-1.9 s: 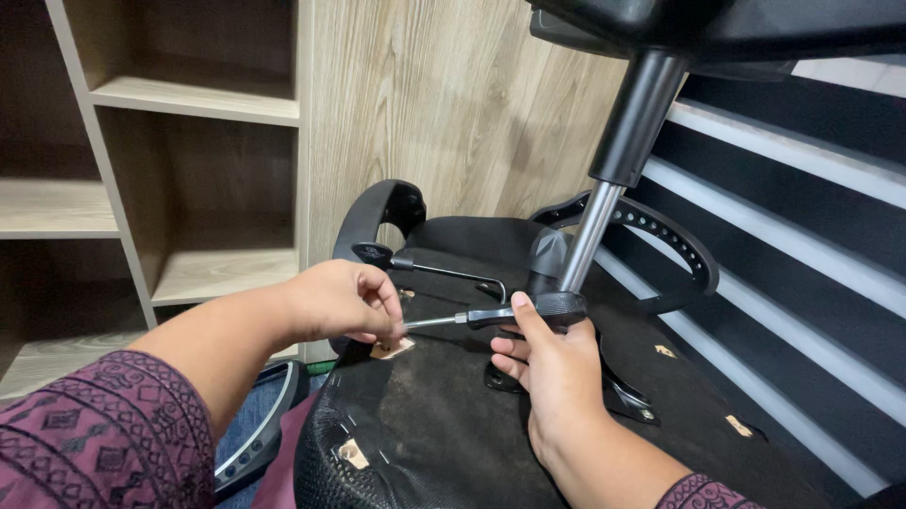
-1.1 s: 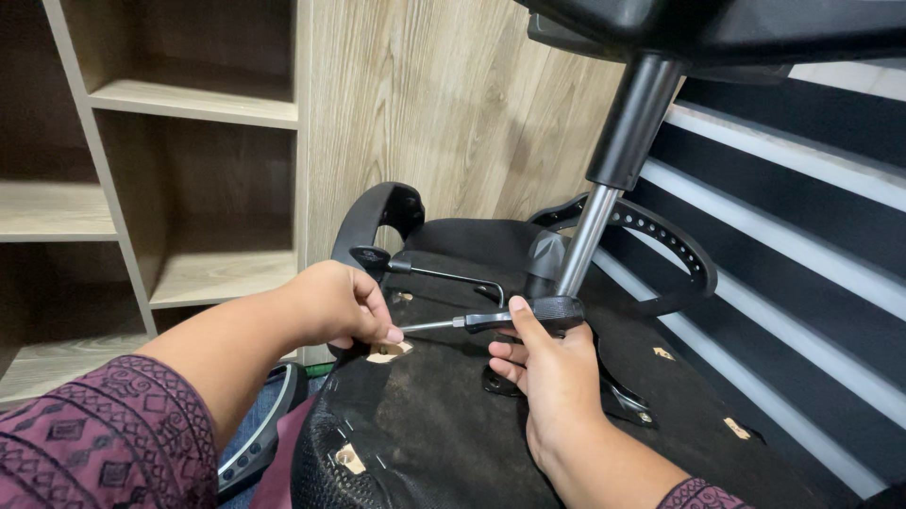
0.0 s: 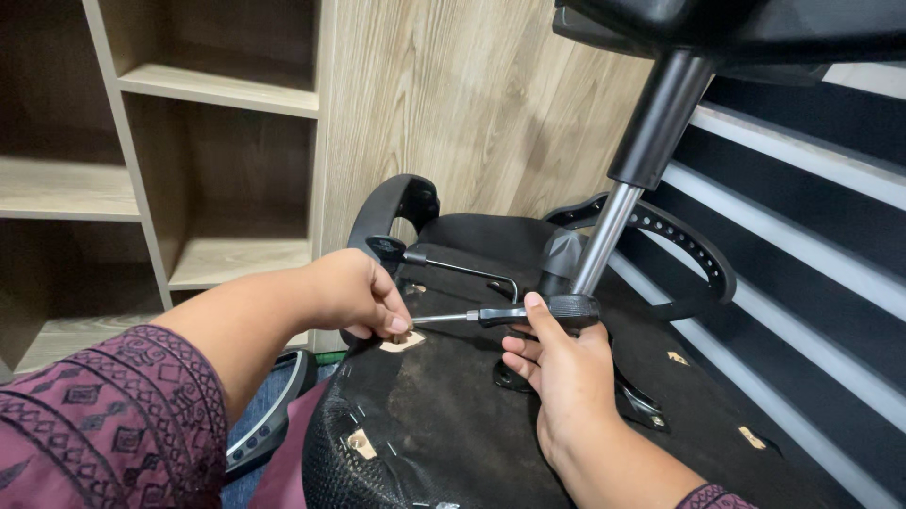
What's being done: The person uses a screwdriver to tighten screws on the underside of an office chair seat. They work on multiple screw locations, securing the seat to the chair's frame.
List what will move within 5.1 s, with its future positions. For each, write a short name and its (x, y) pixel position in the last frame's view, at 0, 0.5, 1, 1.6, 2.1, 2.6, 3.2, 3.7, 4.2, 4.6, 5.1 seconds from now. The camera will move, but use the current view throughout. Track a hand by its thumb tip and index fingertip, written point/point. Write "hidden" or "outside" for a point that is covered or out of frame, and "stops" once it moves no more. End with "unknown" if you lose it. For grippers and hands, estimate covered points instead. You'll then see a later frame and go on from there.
black-handled screwdriver: (510, 315) (510, 314) (510, 314) (510, 316) (523, 258) (504, 260) (468, 215) (447, 202) (409, 192) (429, 218) (450, 203)
left hand: (408, 328)/(408, 328) (400, 329)/(415, 318) (407, 331)/(399, 312) (400, 330)/(404, 324) (406, 320)/(395, 303) (405, 323)/(401, 313) (404, 327)/(400, 320) (406, 326)/(393, 321) (410, 325)/(396, 321) (410, 341)/(411, 333) (402, 335)/(410, 317)
right hand: (534, 297)/(544, 310) (534, 295)/(545, 308) (534, 296)/(545, 309) (533, 296)/(545, 308) (552, 241)/(571, 235) (522, 242)/(549, 224) (472, 200)/(543, 102) (475, 116)/(461, 80) (401, 95)/(391, 69) (420, 147)/(429, 118) (459, 162)/(474, 96)

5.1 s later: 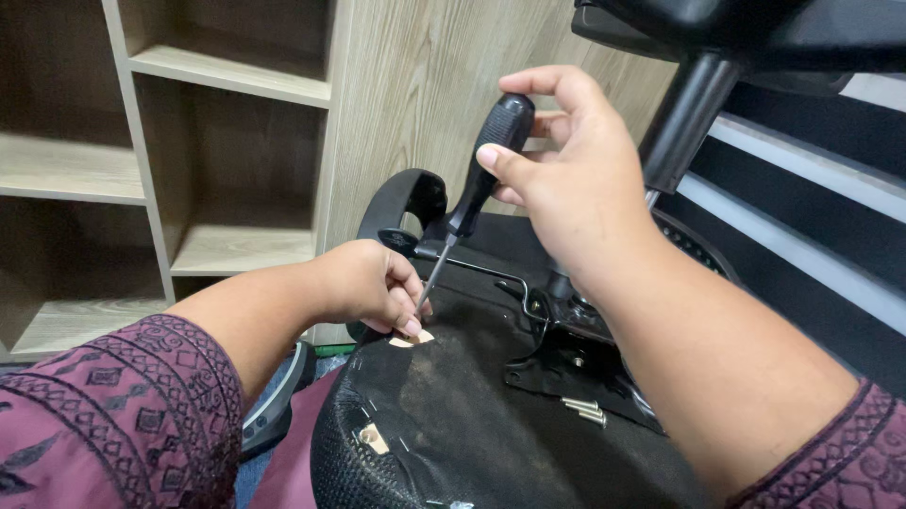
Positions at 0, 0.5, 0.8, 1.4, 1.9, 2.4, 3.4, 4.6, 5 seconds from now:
black-handled screwdriver: (473, 199) (465, 195) (465, 195) (464, 197) (461, 198) (453, 198) (429, 188) stops
left hand: (412, 330)/(420, 312) (424, 317)/(416, 312) (423, 322)/(412, 316) (419, 321)/(416, 315) (423, 320)/(418, 317) (426, 314)/(415, 315) (426, 293)/(428, 279) (423, 280)/(447, 268) (454, 225)/(439, 208)
right hand: (485, 157)/(505, 91) (482, 158)/(488, 83) (479, 156)/(490, 79) (479, 160)/(493, 83) (461, 159)/(482, 83) (461, 144)/(467, 65) (404, 325)/(407, 324) stops

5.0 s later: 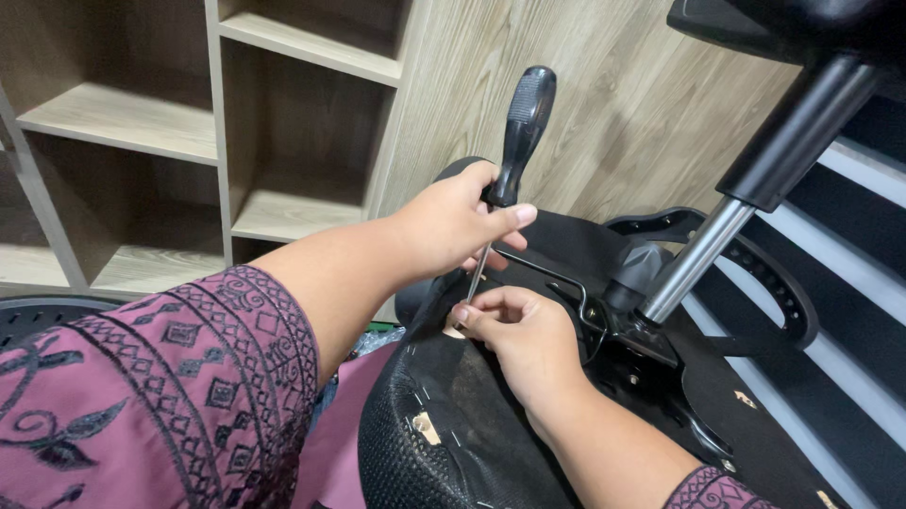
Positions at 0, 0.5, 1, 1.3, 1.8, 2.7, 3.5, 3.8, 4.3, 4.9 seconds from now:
black-handled screwdriver: (511, 173) (537, 184) (542, 182) (519, 169) (514, 173) (512, 175) (522, 184) (517, 184) (527, 189) (516, 183)
left hand: (526, 214)/(509, 195) (546, 199)/(544, 195) (549, 215)/(536, 198) (522, 175)/(538, 191) (514, 168)/(524, 154) (521, 180)/(553, 40) (584, 68)/(587, 63) (585, 88)/(566, 56) (605, 117)/(596, 69) (564, 92)/(582, 50)

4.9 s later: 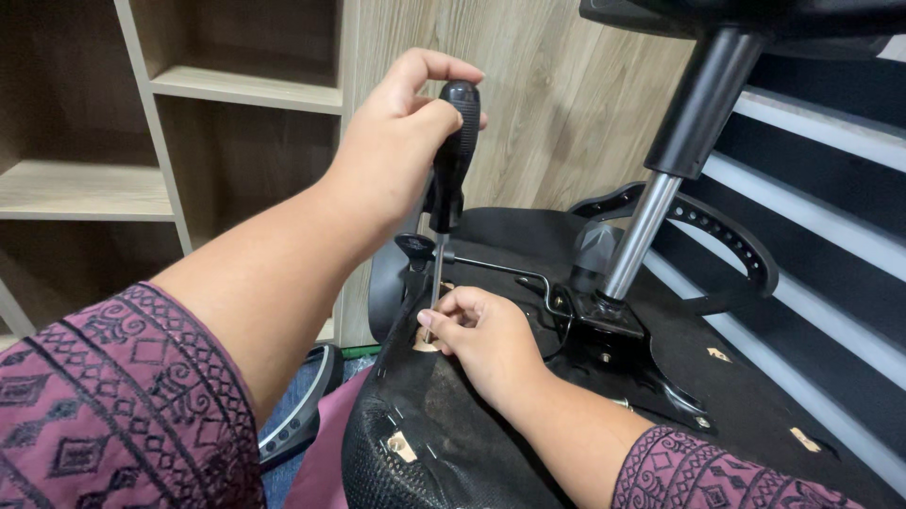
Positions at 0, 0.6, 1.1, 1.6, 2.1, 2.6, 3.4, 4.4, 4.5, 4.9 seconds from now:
black-handled screwdriver: (447, 198) (444, 201) (444, 205) (447, 205) (455, 214) (447, 192) (415, 173) (417, 177) (415, 178) (422, 183)
left hand: (471, 108)/(482, 68) (482, 144)/(463, 89) (477, 126)/(471, 88) (469, 127)/(475, 99) (491, 224)/(486, 110) (470, 183)/(457, 170) (439, 166)/(421, 132) (442, 173)/(425, 147) (439, 175)/(425, 150) (447, 178)/(433, 154)
right hand: (421, 317)/(428, 326) (426, 314)/(426, 326) (432, 324)/(437, 330) (431, 328)/(434, 328) (428, 333)/(430, 332) (423, 339)/(423, 325) (421, 323)/(423, 320) (416, 330)/(422, 304) (421, 329)/(420, 310) (423, 325)/(417, 304)

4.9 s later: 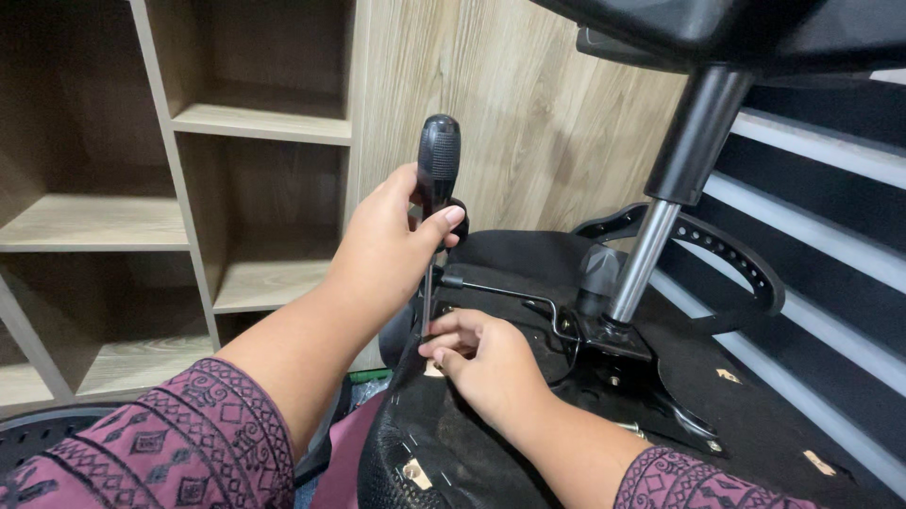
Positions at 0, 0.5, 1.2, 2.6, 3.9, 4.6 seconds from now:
black-handled screwdriver: (432, 216) (436, 222) (450, 229) (626, 289) (626, 284) (508, 251)
left hand: (456, 212)/(442, 189) (460, 219)/(443, 200) (474, 230)/(453, 206) (450, 363)/(433, 356) (448, 383)/(415, 375) (435, 370)/(431, 363)
right hand: (432, 353)/(426, 332) (426, 354)/(434, 343) (429, 356)/(430, 336) (587, 291)/(596, 293) (600, 293)/(595, 303) (476, 258)/(482, 266)

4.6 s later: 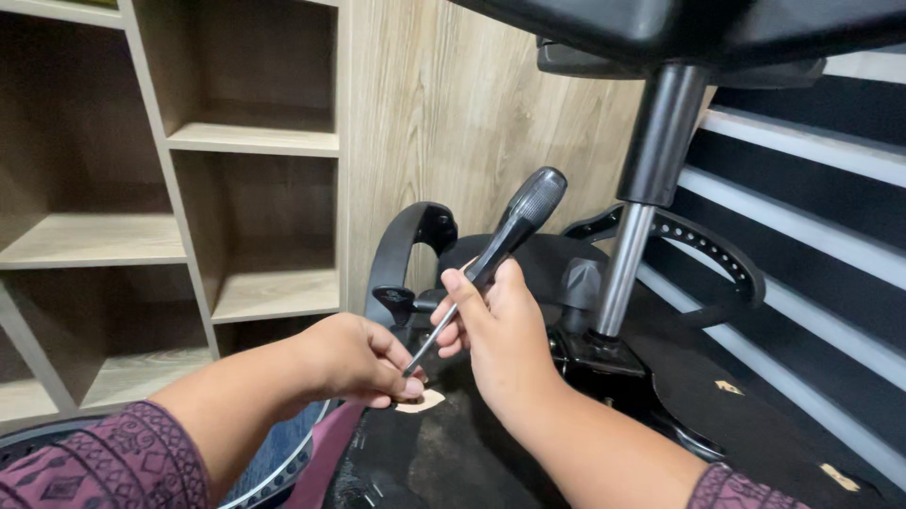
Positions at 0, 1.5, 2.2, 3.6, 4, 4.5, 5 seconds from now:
black-handled screwdriver: (486, 264) (456, 255) (459, 255) (446, 254) (426, 250) (400, 247) (396, 247)
left hand: (417, 391)/(415, 382) (413, 397)/(407, 388) (417, 389)/(409, 384) (445, 276)/(442, 259) (432, 268)/(421, 249) (413, 258)/(387, 200) (408, 247)/(360, 140)
right hand: (452, 273)/(460, 281) (423, 332)/(416, 339) (423, 336)/(417, 344) (407, 380)/(409, 371) (404, 381)/(405, 373) (414, 390)/(401, 368) (407, 382)/(408, 383)

